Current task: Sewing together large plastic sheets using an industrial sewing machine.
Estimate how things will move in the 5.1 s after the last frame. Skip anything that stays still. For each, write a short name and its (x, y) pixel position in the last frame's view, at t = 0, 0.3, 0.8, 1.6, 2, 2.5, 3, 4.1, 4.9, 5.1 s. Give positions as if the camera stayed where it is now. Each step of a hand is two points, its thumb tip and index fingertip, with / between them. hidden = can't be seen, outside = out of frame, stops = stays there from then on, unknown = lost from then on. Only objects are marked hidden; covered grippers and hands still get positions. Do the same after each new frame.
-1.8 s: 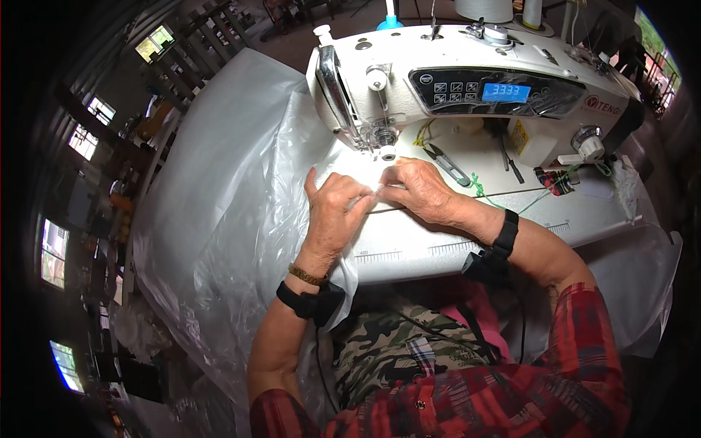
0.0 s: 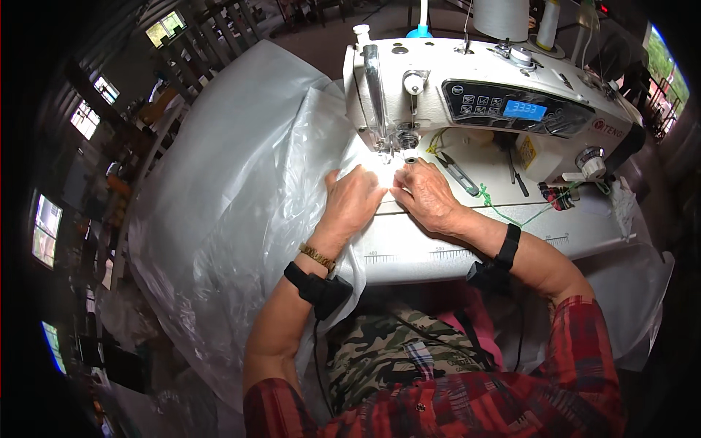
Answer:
large translucent white plastic sheets: (246, 203) (246, 207) (244, 207) (239, 194) (238, 198) (236, 200) (234, 204) (265, 230) (202, 260) (197, 238)
left hand: (382, 188)/(374, 190) (382, 186)/(375, 186) (373, 199)/(375, 201) (367, 186)/(368, 188) (369, 181)/(371, 179) (371, 178)/(374, 175) (375, 176)/(372, 174) (219, 229)/(218, 232) (152, 329)/(147, 320) (121, 304)/(120, 296)
right hand: (395, 191)/(401, 187) (395, 192)/(398, 188) (400, 197)/(399, 197) (401, 195)/(398, 185) (401, 193)/(400, 186) (400, 191)/(402, 186) (404, 192)/(404, 186) (403, 199)/(402, 184) (329, 324)/(316, 310) (330, 350)/(318, 345)

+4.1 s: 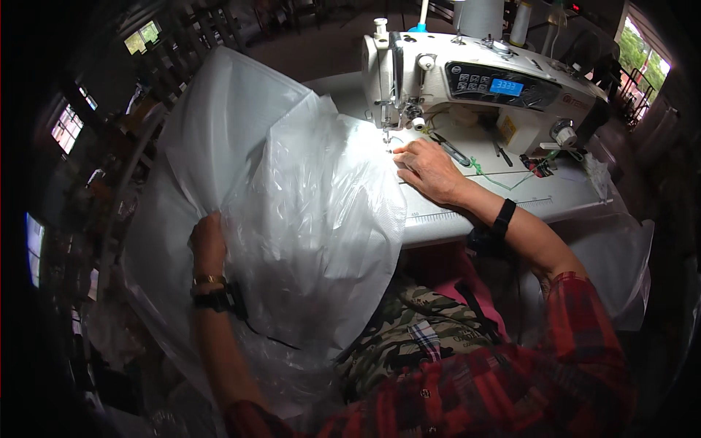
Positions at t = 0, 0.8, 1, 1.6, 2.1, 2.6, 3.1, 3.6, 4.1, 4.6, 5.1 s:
large translucent white plastic sheets: (268, 214) (204, 247) (203, 218) (254, 270) (244, 289) (254, 293) (252, 299) (256, 308) (259, 304) (284, 279) (286, 253)
left hand: (216, 220)/(215, 223) (146, 333)/(140, 324) (113, 302)/(111, 294) (283, 218)/(282, 205) (352, 256)/(340, 236) (370, 298)/(365, 292) (386, 320)/(383, 320) (377, 320)/(376, 316) (376, 342)/(377, 309) (402, 326)/(405, 307) (397, 279)/(402, 267)
right hand: (401, 175)/(399, 163) (343, 298)/(326, 289) (348, 322)/(333, 322) (358, 305)/(355, 314) (369, 325)/(376, 337) (375, 332)/(389, 333) (380, 341)/(387, 338) (399, 290)/(397, 283) (384, 187)/(380, 183) (386, 185)/(389, 178) (387, 185)/(393, 177)

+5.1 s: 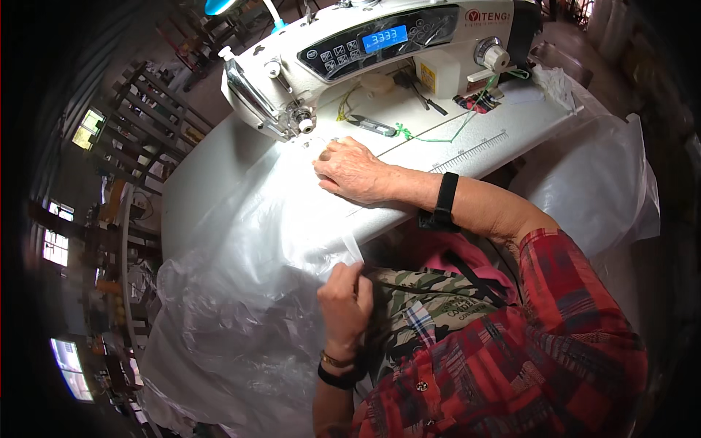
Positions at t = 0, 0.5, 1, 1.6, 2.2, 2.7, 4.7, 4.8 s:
large translucent white plastic sheets: (252, 290) (242, 272) (240, 311) (243, 315) (259, 319) (258, 330) (252, 338) (251, 335)
left hand: (361, 277)/(362, 264) (319, 197)/(320, 195) (261, 246)/(244, 233) (265, 242)/(247, 229) (357, 313)/(347, 311) (392, 342)/(387, 341) (358, 357)/(346, 341) (358, 356)/(347, 340)
right hand: (324, 186)/(327, 176) (324, 180)/(325, 175) (320, 181)/(322, 176) (384, 346)/(386, 335) (413, 345)/(417, 336) (414, 357)/(411, 350) (323, 210)/(320, 199) (323, 208)/(320, 195)

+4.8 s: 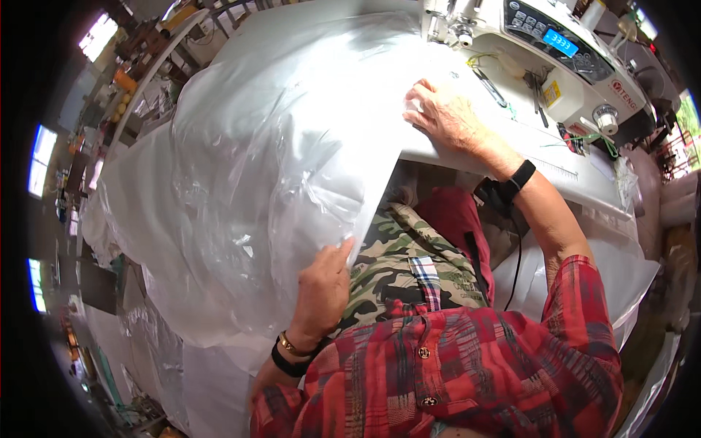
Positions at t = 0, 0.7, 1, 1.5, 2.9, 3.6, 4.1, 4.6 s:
large translucent white plastic sheets: (257, 175) (295, 130) (293, 117) (300, 113) (304, 140) (298, 153) (293, 153) (269, 163)
left hand: (348, 263)/(349, 240) (400, 194)/(401, 188) (419, 133)/(416, 133) (406, 100)/(410, 84) (361, 195)/(358, 193) (367, 214)/(373, 223) (389, 245)/(388, 246) (357, 244)/(352, 241)
right hand: (409, 116)/(414, 105) (419, 102)/(427, 96) (422, 99)/(427, 95) (430, 90)/(426, 81) (426, 295)/(429, 287) (387, 314)/(399, 302) (380, 320)/(381, 311) (405, 226)/(402, 214)

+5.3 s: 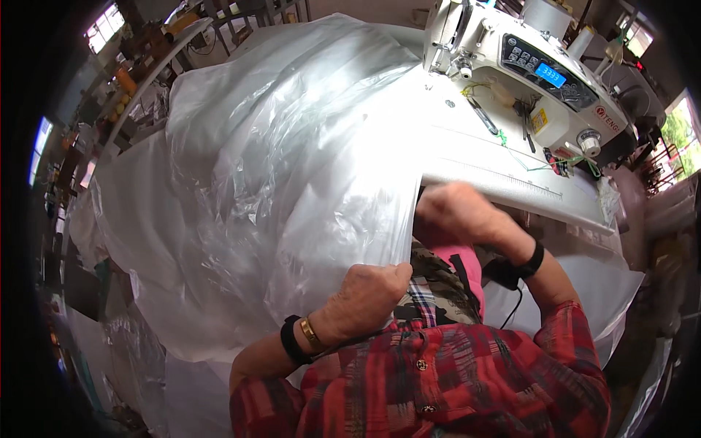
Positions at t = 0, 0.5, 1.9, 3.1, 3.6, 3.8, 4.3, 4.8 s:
large translucent white plastic sheets: (263, 181) (264, 178) (315, 138) (310, 144) (288, 151) (284, 137) (297, 140) (307, 143)
left hand: (392, 286)/(393, 284) (402, 302)/(411, 292) (403, 222)/(406, 224) (413, 297)/(420, 285) (315, 262)/(316, 255) (244, 242)/(248, 236) (349, 272)/(351, 265) (353, 193)/(366, 179)
right hand: (426, 212)/(431, 213) (335, 292)/(298, 284) (425, 130)/(429, 126) (414, 171)/(424, 160) (425, 224)/(436, 208) (409, 223)/(411, 219) (399, 227)/(391, 208) (390, 131)/(381, 132)

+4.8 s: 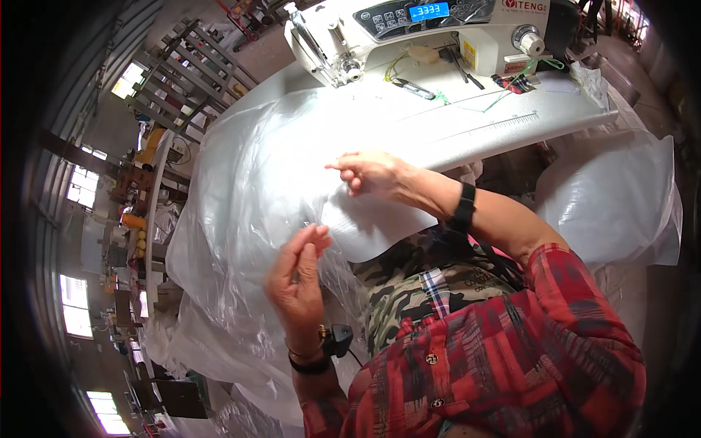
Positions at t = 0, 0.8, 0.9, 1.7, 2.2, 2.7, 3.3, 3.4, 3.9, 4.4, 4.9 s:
large translucent white plastic sheets: (268, 219) (283, 214) (282, 217) (284, 230) (300, 223) (295, 226) (287, 224) (288, 226) (286, 230) (276, 235) (279, 235)
left hand: (310, 243)/(316, 226) (254, 238)/(258, 244) (236, 231)/(236, 237) (387, 225)/(380, 219) (393, 227)/(388, 223) (390, 223)/(389, 230) (392, 219)/(392, 215) (395, 221)/(394, 217) (390, 219)/(383, 231) (383, 234)/(378, 235) (388, 236)/(390, 235)
right hand: (334, 163)/(331, 166) (344, 224)/(344, 237) (370, 261)/(374, 272) (410, 302)/(423, 299) (416, 291)/(424, 281) (415, 246)/(424, 238) (412, 236)/(425, 238) (409, 243)/(423, 244) (401, 250)/(408, 243) (380, 270)/(382, 264) (368, 145)/(365, 130)

